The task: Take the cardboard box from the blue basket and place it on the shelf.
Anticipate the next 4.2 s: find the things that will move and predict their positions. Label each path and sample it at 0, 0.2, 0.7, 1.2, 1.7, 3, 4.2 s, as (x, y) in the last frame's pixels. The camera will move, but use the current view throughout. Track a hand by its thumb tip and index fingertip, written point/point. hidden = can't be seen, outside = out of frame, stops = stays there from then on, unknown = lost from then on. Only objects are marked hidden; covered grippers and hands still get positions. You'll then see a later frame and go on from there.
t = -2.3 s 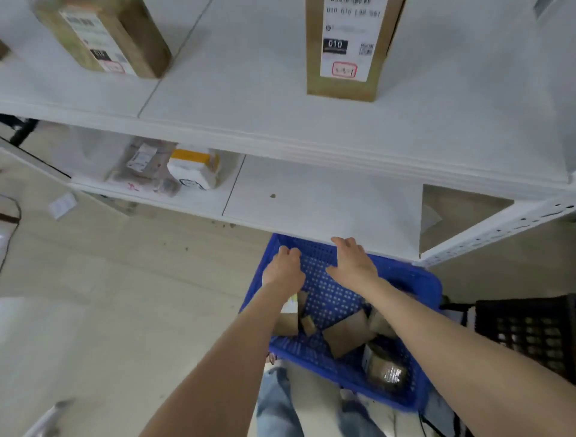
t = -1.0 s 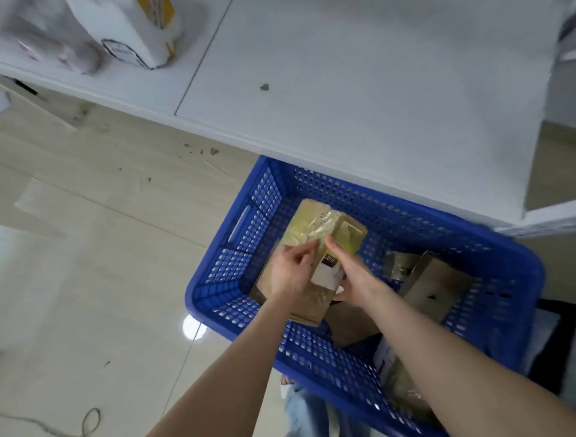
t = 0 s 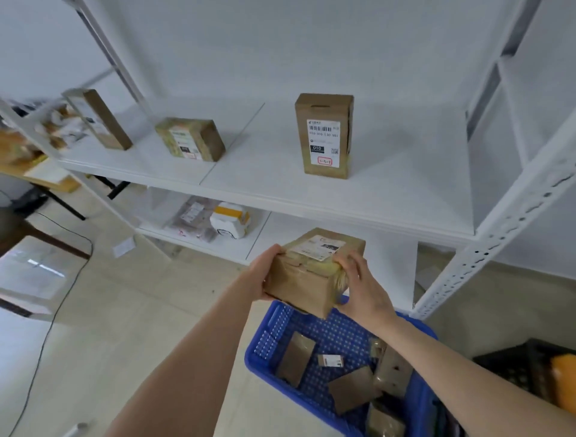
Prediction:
large taped cardboard box: (313, 270) (308, 267) (278, 316) (271, 256) (253, 239) (235, 238) outside
left hand: (289, 252)/(284, 265) (280, 257)/(279, 263) (276, 272)/(287, 252) (257, 232)/(231, 221) (248, 227)/(251, 226) (238, 214)/(239, 214) outside
right hand: (332, 303)/(334, 256) (344, 270)/(361, 272) (281, 301)/(293, 253) (287, 238)/(294, 247) (284, 231)/(289, 241) (275, 240)/(299, 225) outside

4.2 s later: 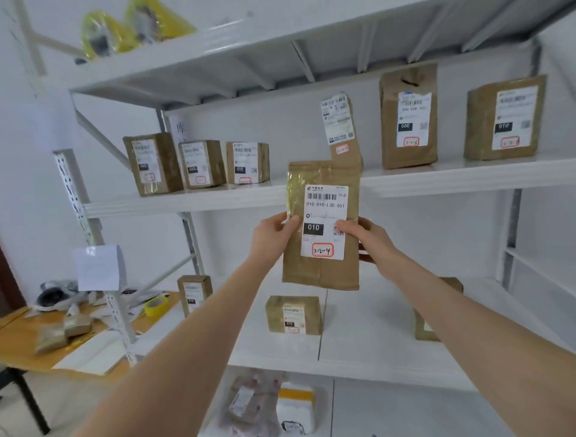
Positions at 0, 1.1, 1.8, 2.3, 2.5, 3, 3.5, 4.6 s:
large taped cardboard box: (322, 225) (280, 109) (291, 115) (290, 137) (288, 137) (291, 138) (290, 139) (295, 140)
left hand: (297, 215)/(299, 216) (255, 111)/(261, 119) (268, 112)/(272, 111) (267, 134)/(265, 133) (269, 136)/(257, 124) (285, 105)/(278, 76) (283, 107)/(281, 80) (283, 110)/(288, 90)
right hand: (336, 223)/(342, 218) (289, 111)/(305, 105) (310, 109)/(307, 116) (307, 126)/(309, 128) (303, 130)/(311, 120) (303, 142)/(312, 116) (296, 152)/(291, 126) (305, 150)/(292, 133)

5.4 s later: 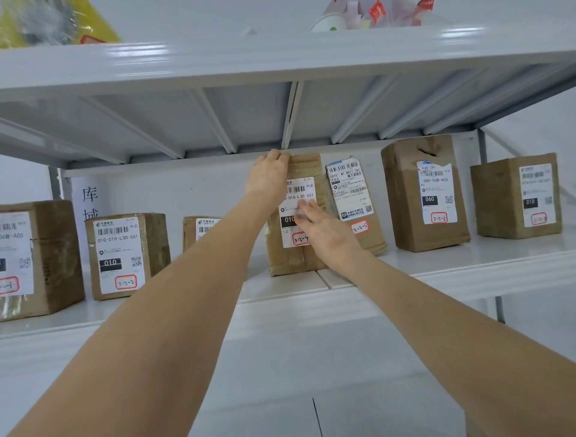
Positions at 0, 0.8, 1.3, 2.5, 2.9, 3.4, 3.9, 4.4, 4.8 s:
left hand: (278, 177)/(285, 151) (273, 176)/(286, 141) (286, 193)/(297, 171) outside outside outside outside outside outside
right hand: (317, 230)/(294, 207) (320, 236)/(294, 217) (323, 245)/(309, 223) outside outside outside outside outside outside

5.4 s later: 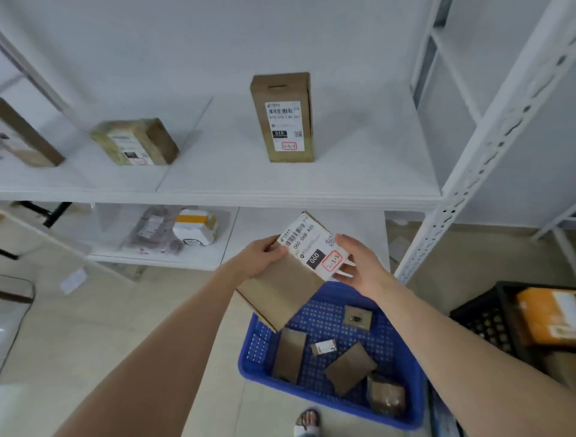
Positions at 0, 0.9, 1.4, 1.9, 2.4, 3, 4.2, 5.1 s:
flat cardboard box with label at one end: (290, 271) (237, 220) (179, 227) (76, 207) (33, 167) (42, 152) stops
left hand: (287, 246)/(292, 240) (185, 216)/(187, 215) (116, 212)/(129, 211) (31, 199)/(25, 192) outside (10, 143)/(9, 132) (16, 155)/(16, 143) (28, 166)/(33, 154)
right hand: (334, 239)/(332, 244) (298, 229)/(293, 236) (206, 219)/(220, 217) (108, 194)/(115, 190) (59, 157)/(67, 152) (64, 150)/(84, 130) (70, 159)/(80, 146) (66, 170)/(59, 152)

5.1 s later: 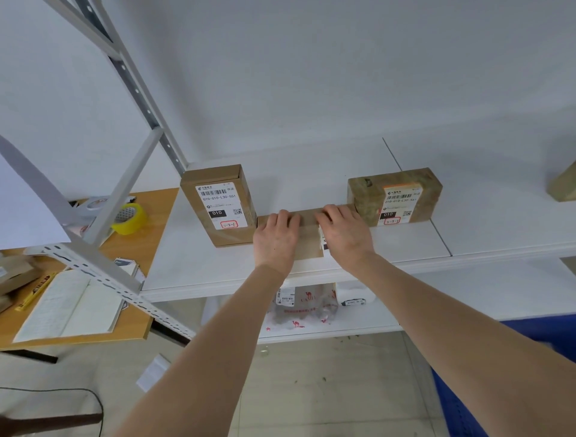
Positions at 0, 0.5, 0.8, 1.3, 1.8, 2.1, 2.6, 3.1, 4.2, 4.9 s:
flat cardboard box with label at one end: (306, 234) (304, 228) (304, 221) (303, 215) (303, 213) stops
left hand: (280, 250)/(291, 233) (279, 234)/(289, 222) (276, 225)/(287, 215) (277, 223)/(288, 212) (278, 221)/(286, 208) (285, 211)/(291, 189) (309, 212)/(316, 191) (430, 256)/(440, 234) outside outside
right hand: (342, 247)/(328, 225) (340, 239)/(326, 218) (337, 228)/(323, 209) (334, 228)/(322, 204) (334, 230)/(322, 206) (331, 211)/(322, 190) (353, 214)/(347, 185) (482, 271)/(486, 248) outside outside

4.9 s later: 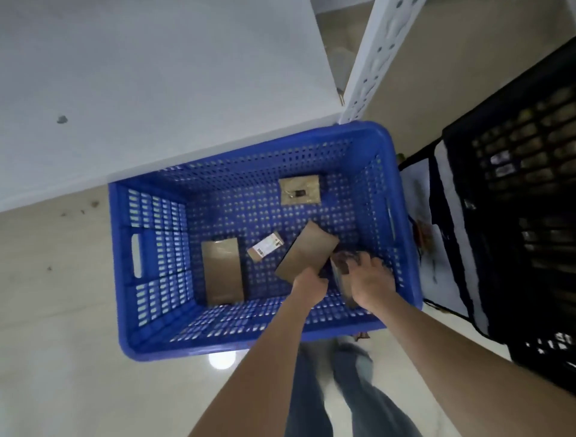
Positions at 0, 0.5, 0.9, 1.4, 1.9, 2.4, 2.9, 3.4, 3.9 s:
narrow taped cardboard box: (347, 275) (333, 262) (315, 279) (183, 238) hidden hidden hidden hidden hidden
left hand: (331, 270)/(328, 279) (319, 258)/(319, 266) (307, 248)/(301, 254) (209, 237)/(172, 216) unknown
right hand: (357, 283)/(349, 255) (328, 271)/(334, 247) (306, 249)/(320, 243) (226, 222)/(224, 213) unknown

